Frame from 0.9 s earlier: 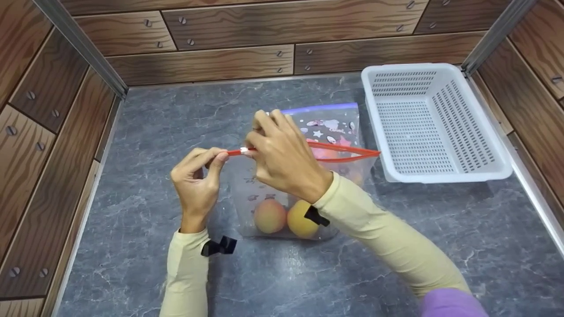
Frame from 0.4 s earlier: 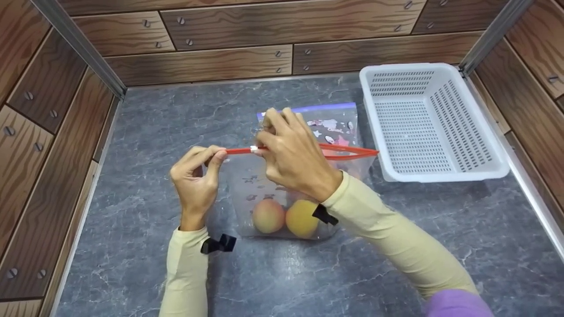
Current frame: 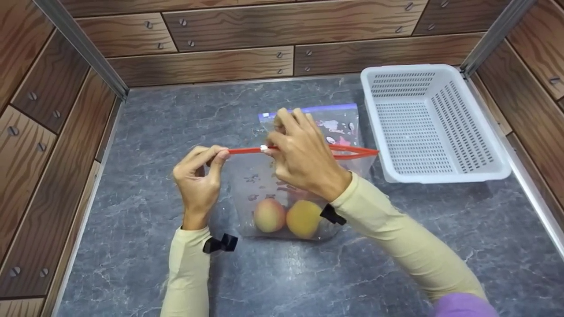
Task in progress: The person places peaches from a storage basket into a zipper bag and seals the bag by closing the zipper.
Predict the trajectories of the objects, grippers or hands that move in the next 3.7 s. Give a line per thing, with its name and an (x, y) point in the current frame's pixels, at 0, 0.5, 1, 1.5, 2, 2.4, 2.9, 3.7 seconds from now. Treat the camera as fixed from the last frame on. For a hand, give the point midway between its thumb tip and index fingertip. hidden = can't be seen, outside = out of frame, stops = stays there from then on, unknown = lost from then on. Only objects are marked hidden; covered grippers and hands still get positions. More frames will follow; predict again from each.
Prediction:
clear red-zipper bag with two peaches: (291, 192) (292, 192) (289, 191) (288, 190) (287, 191) (284, 192) (284, 192) (222, 168)
left hand: (237, 155) (234, 155) (228, 156) (224, 156) (222, 156) (219, 159) (242, 179) (184, 159)
right hand: (277, 153) (288, 153) (315, 150) (344, 148) (363, 148) (354, 158) (351, 167) (278, 128)

